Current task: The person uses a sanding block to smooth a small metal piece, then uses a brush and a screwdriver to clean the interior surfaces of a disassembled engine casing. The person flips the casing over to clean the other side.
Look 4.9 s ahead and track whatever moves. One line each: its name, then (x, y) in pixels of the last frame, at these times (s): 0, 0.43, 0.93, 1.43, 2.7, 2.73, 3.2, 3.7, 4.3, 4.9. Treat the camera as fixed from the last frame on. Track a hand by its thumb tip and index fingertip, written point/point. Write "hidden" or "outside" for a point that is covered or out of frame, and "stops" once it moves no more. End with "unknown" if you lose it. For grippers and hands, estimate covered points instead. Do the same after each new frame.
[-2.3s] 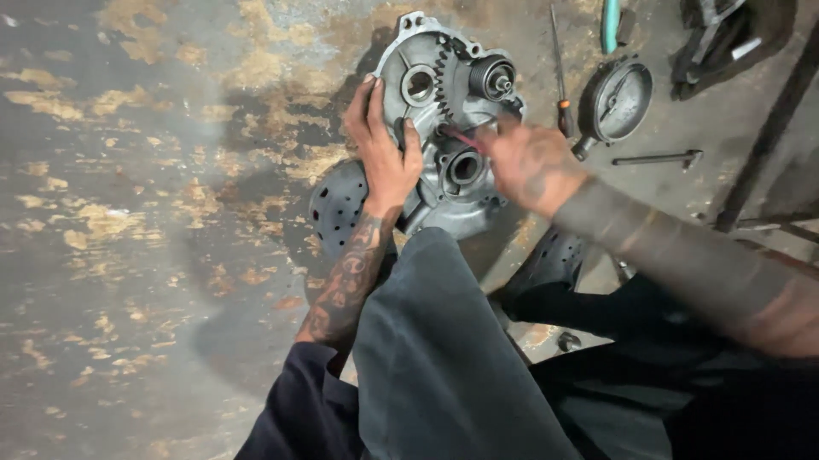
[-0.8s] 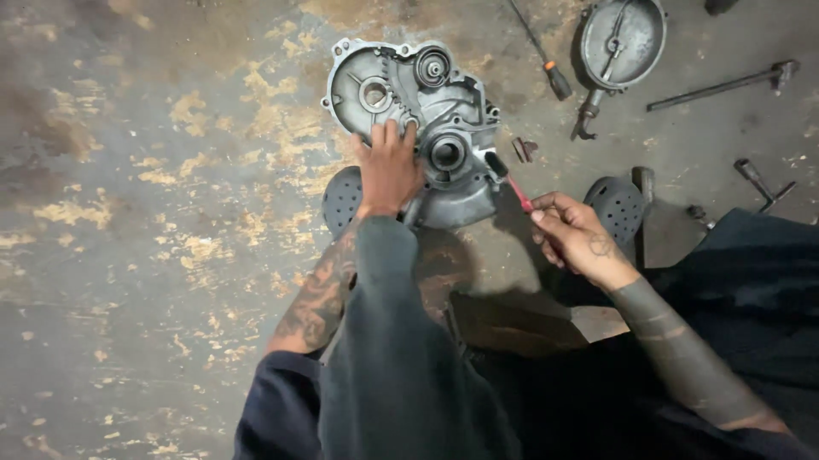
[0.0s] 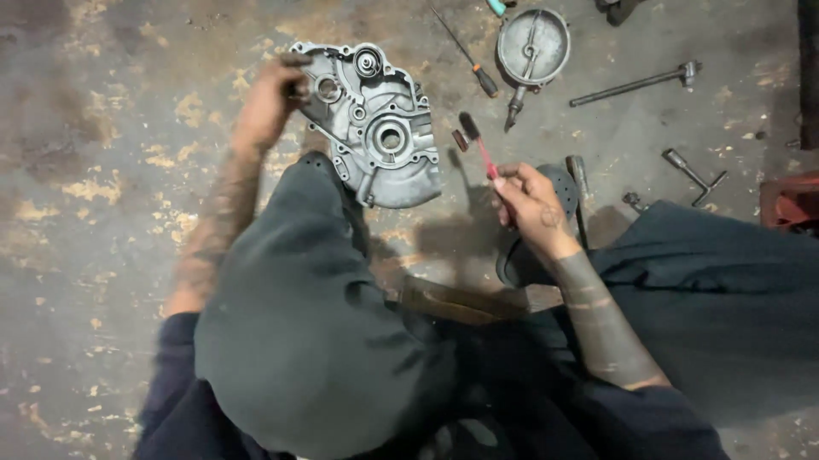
red-handled brush: (486, 158) (504, 140) (521, 141) (477, 177) (352, 146) (351, 144) (352, 145) (356, 141) (346, 144) (350, 150)
silver metal engine casing: (371, 124) (371, 124) (371, 124) (371, 124) (359, 138) (361, 137) (358, 141) (357, 144) (352, 144) (352, 148)
left hand: (298, 79)/(312, 64) (264, 64)/(381, 71) (322, 124)/(321, 127) (292, 219)/(281, 210) (306, 172)/(271, 153) (305, 172)/(272, 151) (320, 178)/(278, 157) (314, 174)/(273, 156) stops
right hand: (499, 182)/(493, 179) (517, 172)/(511, 160) (525, 177)/(524, 160) (494, 200)/(488, 190) (366, 168)/(374, 153) (367, 164)/(375, 154) (361, 150)/(366, 145) (365, 134)/(370, 137) (357, 148)/(358, 145) (359, 150)/(364, 151)

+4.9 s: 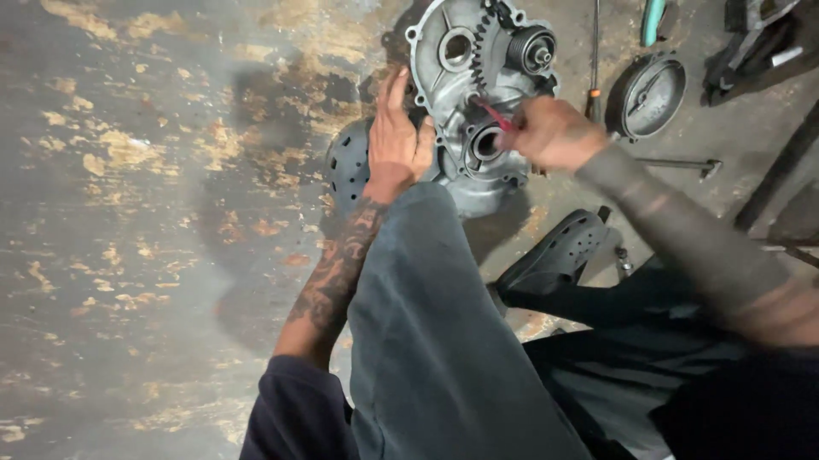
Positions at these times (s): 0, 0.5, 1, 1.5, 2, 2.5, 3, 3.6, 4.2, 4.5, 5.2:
red-handled brush: (499, 120) (518, 130) (572, 195) (542, 207) (539, 209) (543, 208) (541, 209) (542, 206) (537, 204) (524, 208) (650, 188)
silver metal engine casing: (479, 105) (477, 104) (478, 101) (478, 101) (478, 101) (478, 101) (478, 101) (478, 101) (469, 102) (454, 108) (499, 85)
left hand: (430, 115)/(400, 72) (426, 120)/(403, 74) (458, 179)/(459, 161) (465, 168)/(444, 151) (449, 158)/(426, 142) (432, 162)/(408, 144) (445, 160)/(420, 146) (452, 116)/(462, 106) (454, 129)/(468, 97) (450, 128)/(442, 107) (661, 76)/(763, 29)
right hand: (511, 127)/(515, 131) (540, 137)/(528, 140) (584, 204)/(578, 207) (551, 214)/(540, 216) (550, 221)/(539, 219) (551, 219)/(540, 219) (550, 220)/(539, 222) (550, 220)/(539, 221) (545, 219)/(536, 220) (532, 225)/(522, 225) (639, 219)/(629, 217)

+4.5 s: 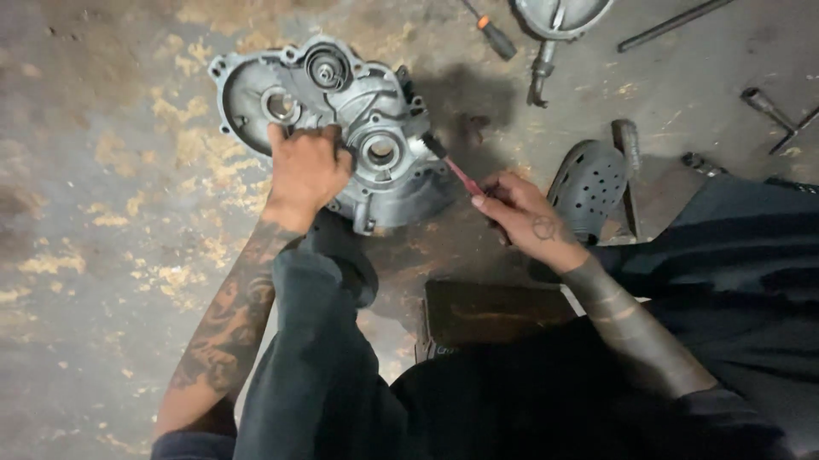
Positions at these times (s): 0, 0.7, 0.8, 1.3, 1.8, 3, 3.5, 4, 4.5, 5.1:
red-handled brush: (466, 180) (525, 125) (557, 134) (714, 162) (475, 194) (473, 166) (367, 145) (359, 113) (385, 76) (378, 82)
silver metal engine casing: (340, 130) (348, 89) (348, 89) (348, 89) (348, 89) (348, 89) (348, 89) (337, 111) (348, 106) (332, 126)
left hand: (344, 155)/(332, 136) (247, 161)/(242, 63) (233, 196)/(202, 63) outside/(706, 404) (514, 210)/(524, 177) (224, 218)/(204, 182) (304, 200)/(252, 173) (335, 168)/(290, 152) (343, 165)/(300, 148) (343, 173)/(266, 165)
right hand: (477, 198)/(481, 194) (537, 169)/(536, 164) (567, 168)/(563, 157) (740, 191)/(703, 172) (520, 243)/(533, 195) (503, 179)/(494, 162) (414, 162)/(386, 147) (385, 101)/(370, 87) (402, 52)/(398, 46) (424, 88)/(410, 74)

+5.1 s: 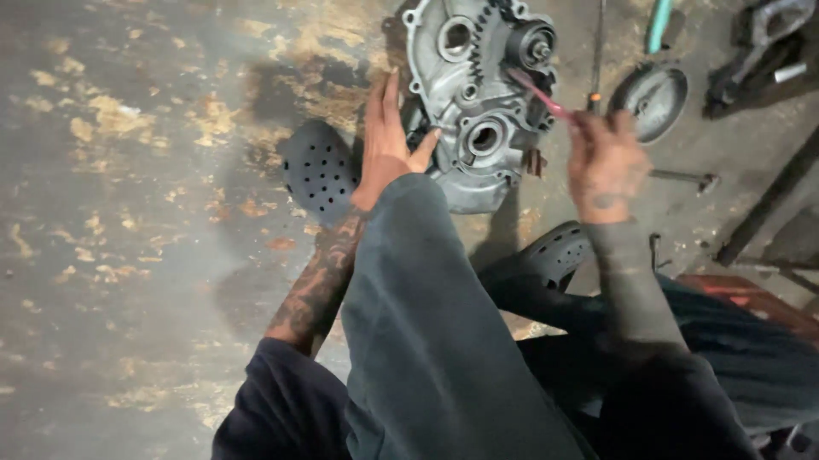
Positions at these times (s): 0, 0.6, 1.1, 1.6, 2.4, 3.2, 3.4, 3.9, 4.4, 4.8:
red-handled brush: (550, 103) (569, 155) (563, 150) (551, 159) (492, 156) (493, 196) (477, 180) (471, 194) (467, 171) (452, 147)
left hand: (438, 139)/(402, 79) (472, 163)/(471, 99) (472, 165)/(475, 101) (470, 167)/(471, 103) (458, 151)/(442, 87) (446, 140)/(436, 86) (443, 144)/(435, 89) (431, 133)/(419, 82) (422, 129)/(410, 80) (422, 130)/(413, 81)
right hand: (583, 134)/(582, 119) (587, 186)/(585, 168) (580, 173)/(575, 162) (558, 189)/(560, 174) (515, 184)/(513, 165) (513, 218)/(509, 201) (492, 210)/(490, 189) (480, 224)/(480, 206) (479, 200)/(474, 183) (462, 179)/(462, 161)

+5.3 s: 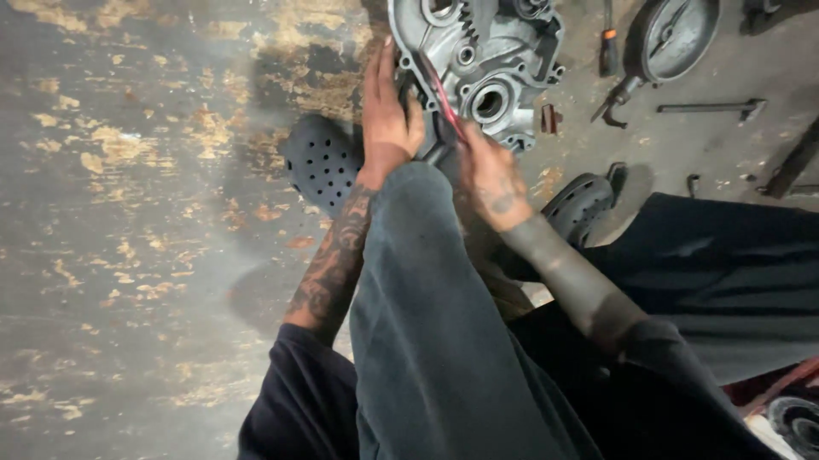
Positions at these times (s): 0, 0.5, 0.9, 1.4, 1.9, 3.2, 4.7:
red-handled brush: (445, 105) (474, 71) (489, 60) (499, 70) (580, 75) (541, 65) (554, 175)
left hand: (411, 95)/(390, 47) (406, 99)/(389, 48) (410, 98)/(392, 47) (409, 98)/(392, 48) (444, 130)/(457, 90) (450, 122)/(457, 94) (435, 123)/(446, 103)
right hand: (463, 143)/(459, 128) (500, 108)/(493, 80) (534, 80)/(524, 48) (534, 91)/(524, 72) (599, 104)/(602, 86) (551, 78)/(561, 103) (542, 198)/(549, 173)

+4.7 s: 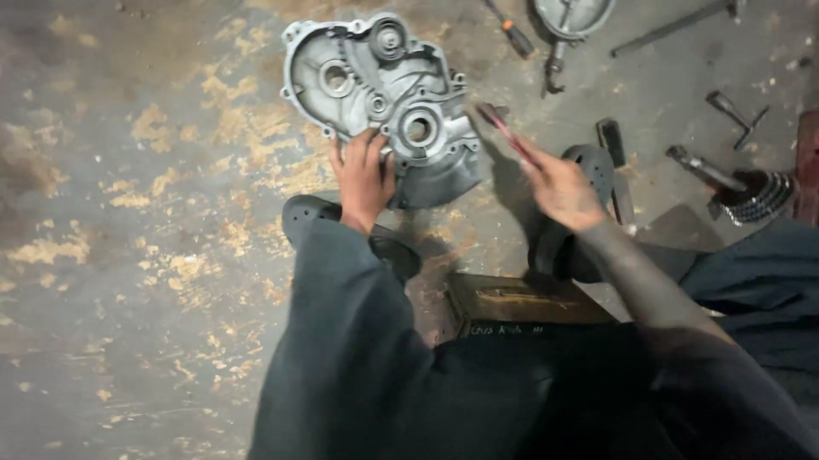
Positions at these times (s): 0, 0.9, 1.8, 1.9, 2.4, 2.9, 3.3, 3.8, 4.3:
red-handled brush: (514, 141) (542, 142) (502, 136) stops
orange and black screwdriver: (507, 26) (507, 26) (508, 38) (542, 58) (536, 80) (525, 77) (518, 92) (493, 130) (572, 110)
silver metal engine casing: (389, 109) (390, 108) (373, 114) (371, 116) (368, 117) (371, 110) (374, 108) (376, 107) (373, 99)
left hand: (392, 155)/(387, 135) (392, 155)/(387, 137) (386, 156)/(367, 132) (388, 150)/(367, 126) (429, 131)/(426, 99) (431, 129)/(428, 96) stops
right hand: (519, 165)/(514, 141) (553, 163)/(550, 139) (523, 63)/(536, 54) (565, 50)/(576, 57) (586, 62)/(582, 67) (559, 73)/(562, 68) (534, 98)/(542, 92) (473, 118)/(473, 113) (524, 99)/(521, 102)

